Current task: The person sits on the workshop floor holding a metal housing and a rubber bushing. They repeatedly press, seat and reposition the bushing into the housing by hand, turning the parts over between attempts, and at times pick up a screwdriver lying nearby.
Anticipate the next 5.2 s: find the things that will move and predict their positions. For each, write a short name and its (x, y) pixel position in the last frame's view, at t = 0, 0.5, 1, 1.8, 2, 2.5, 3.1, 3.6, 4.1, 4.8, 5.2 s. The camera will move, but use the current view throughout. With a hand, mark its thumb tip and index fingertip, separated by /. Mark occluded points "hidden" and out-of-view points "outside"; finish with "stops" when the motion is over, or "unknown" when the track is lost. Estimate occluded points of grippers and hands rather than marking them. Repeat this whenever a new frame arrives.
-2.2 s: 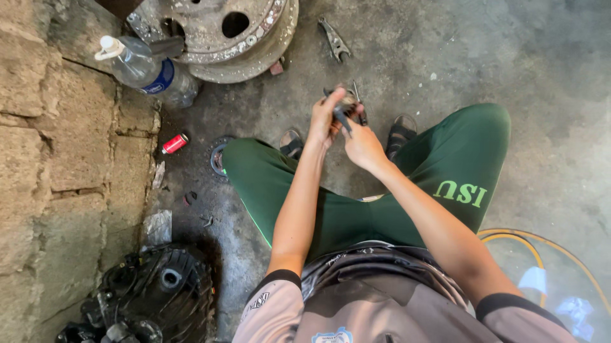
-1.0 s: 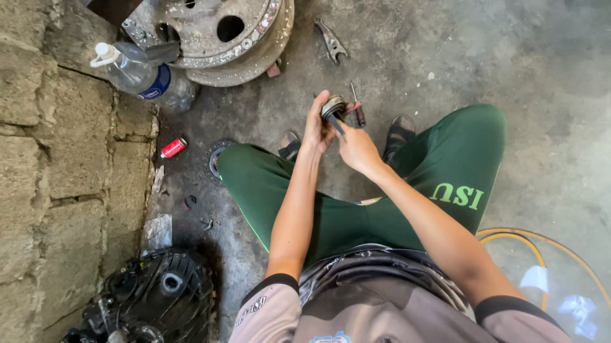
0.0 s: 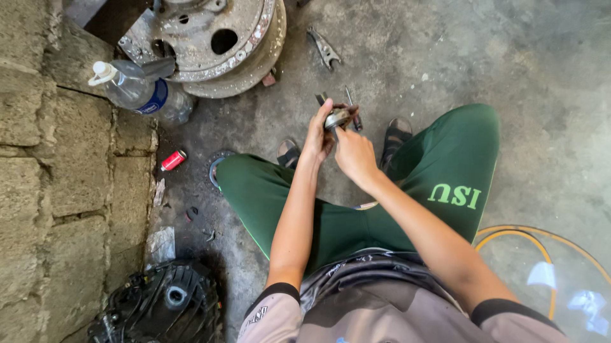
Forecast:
round metal bearing housing: (337, 118) (337, 119) (344, 113) (362, 117) (353, 125) (357, 120) (328, 115) (311, 113) (322, 114) stops
dark grey rolled sandpaper-like sheet: (326, 103) (327, 104) (339, 106) (356, 111) (355, 126) (354, 121) (328, 124) (317, 127) (324, 123) stops
left hand: (328, 100)/(346, 106) (325, 105)/(346, 105) (311, 91)/(325, 85) (337, 108)/(323, 91) (348, 111)/(353, 105) (351, 113)/(357, 97) (320, 105)/(329, 89) (305, 102)/(316, 88) (313, 102)/(318, 87) (310, 100)/(314, 90) (311, 99)/(314, 95)
right hand: (342, 142)/(336, 131) (339, 146)/(337, 140) (347, 132)/(346, 135) (360, 135)/(360, 135) (353, 139)/(356, 144) (356, 141)/(355, 145) (332, 139)/(329, 135) (329, 146)/(317, 125) (320, 139)/(316, 122) (329, 144)/(320, 122) (329, 142)/(320, 123)

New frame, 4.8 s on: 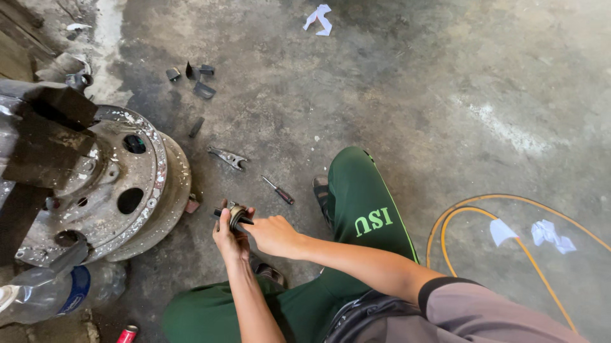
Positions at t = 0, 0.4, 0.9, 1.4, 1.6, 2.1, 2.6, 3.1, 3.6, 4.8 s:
dark grey rolled sandpaper-like sheet: (241, 219) (243, 221) (240, 223) (240, 220) (238, 226) (227, 215) (242, 218) (239, 223) (231, 216) (241, 225)
left hand: (223, 211)/(224, 201) (224, 209)/(226, 204) (223, 211)/(223, 208) (222, 209)/(219, 208) (219, 210)/(219, 209) (227, 205)/(207, 207) (228, 206)/(234, 197) (221, 209)/(230, 203) (229, 207)/(234, 206) (223, 210)/(227, 207)
right hand: (257, 237)/(240, 224) (256, 235)/(241, 224) (251, 235)/(240, 227) (250, 234)/(241, 227) (250, 236)/(236, 226) (251, 229)/(239, 222) (246, 226)/(241, 225) (251, 236)/(235, 226) (255, 232)/(244, 225) (254, 238)/(240, 228)

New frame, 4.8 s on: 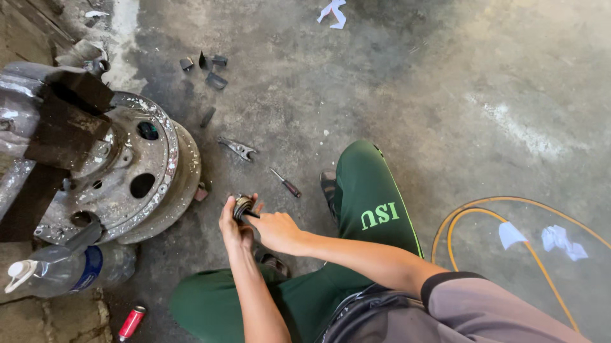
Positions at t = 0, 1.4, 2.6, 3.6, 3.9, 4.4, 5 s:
round metal bearing housing: (243, 209) (243, 206) (247, 203) (250, 206) (255, 198) (238, 209) (246, 197)
dark grey rolled sandpaper-like sheet: (249, 213) (251, 211) (251, 206) (248, 208) (258, 203) (246, 211) (241, 195)
left hand: (232, 198)/(236, 195) (233, 195)/(238, 191) (235, 196)/(243, 195) (238, 195)/(245, 193) (243, 189)/(249, 182) (228, 198)/(223, 191) (233, 199)/(226, 186)
right hand: (261, 227)/(247, 216) (265, 224)/(251, 213) (264, 225)/(253, 215) (260, 216)/(251, 211) (259, 211)/(254, 210) (259, 224)/(244, 215) (254, 210)/(252, 211)

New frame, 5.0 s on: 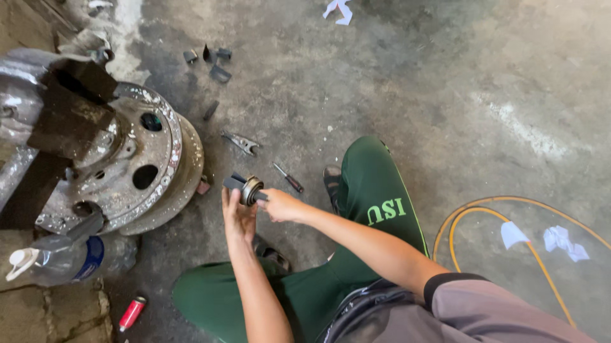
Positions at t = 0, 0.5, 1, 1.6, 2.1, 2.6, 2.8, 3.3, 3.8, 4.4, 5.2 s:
round metal bearing housing: (251, 191) (255, 196) (263, 196) (261, 197) (257, 199) (256, 195) (253, 198) (257, 196) (253, 191) (254, 194) (266, 196)
dark grey rolled sandpaper-like sheet: (245, 189) (245, 196) (249, 196) (262, 205) (259, 205) (257, 197) (254, 203) (255, 201) (257, 195) (252, 198) (268, 198)
left hand: (238, 192)/(231, 179) (247, 189)/(234, 180) (256, 189)/(240, 183) (255, 189)/(253, 178) (250, 191)/(249, 184) (240, 191)/(254, 181) (240, 189)/(250, 180) (244, 188)/(247, 185) (234, 189)/(252, 181) (240, 187)/(256, 183) (253, 187)/(267, 180)
right hand: (258, 204)/(256, 205) (265, 212)/(259, 208) (278, 215)/(268, 205) (272, 217)/(262, 210) (273, 218)/(261, 207) (261, 207)/(257, 201) (257, 213)/(255, 211) (272, 218)/(263, 209) (263, 207)/(260, 206) (264, 213)/(264, 209) (270, 205)/(270, 210)

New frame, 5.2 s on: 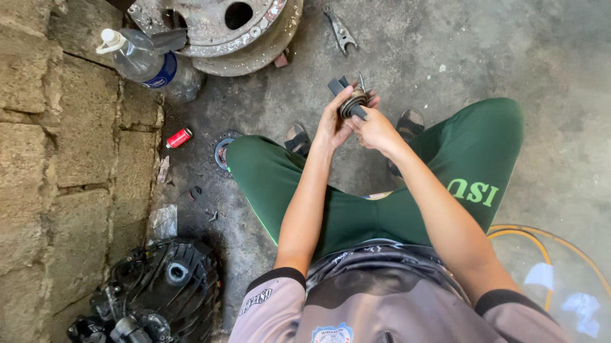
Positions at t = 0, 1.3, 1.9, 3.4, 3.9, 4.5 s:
round metal bearing housing: (352, 103) (344, 94) (323, 92) (318, 100) (315, 95) (325, 88)
dark grey rolled sandpaper-like sheet: (353, 107) (363, 118) (375, 122) (401, 94) (402, 94) (411, 107)
left hand: (346, 85)/(363, 87) (339, 87)/(338, 59) (303, 77)/(327, 62) (294, 84)/(326, 79) (293, 83)/(318, 70) (300, 80)/(324, 62)
right hand: (350, 115)/(348, 120) (368, 135)/(368, 136) (381, 146)/(383, 152) (412, 102)/(403, 106) (421, 96)/(403, 99) (420, 126)/(407, 124)

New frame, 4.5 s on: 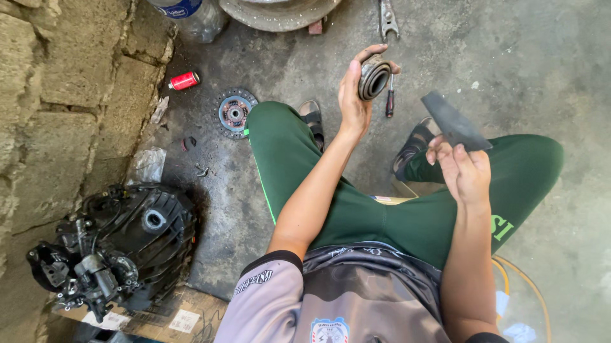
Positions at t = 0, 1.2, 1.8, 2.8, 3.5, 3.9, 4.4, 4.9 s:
round metal bearing housing: (374, 77) (393, 83) (396, 85) (393, 78) (393, 78) (361, 67) (350, 72) (335, 72)
dark grey rolled sandpaper-like sheet: (454, 123) (409, 99) (411, 104) (426, 112) (422, 110) (495, 78) outside (356, 2)
left hand: (352, 61)/(381, 48) (382, 63)/(402, 57) (393, 70)/(407, 61) (410, 78)/(409, 65) (409, 75)/(408, 65) (375, 57)/(372, 48) (344, 58)/(351, 54) (327, 60)/(335, 52)
right hand: (457, 145)/(445, 139) (426, 130)/(414, 110) (431, 130)/(410, 114) (416, 130)/(422, 100) (419, 130)/(423, 99) (505, 98)/(484, 80) outside outside

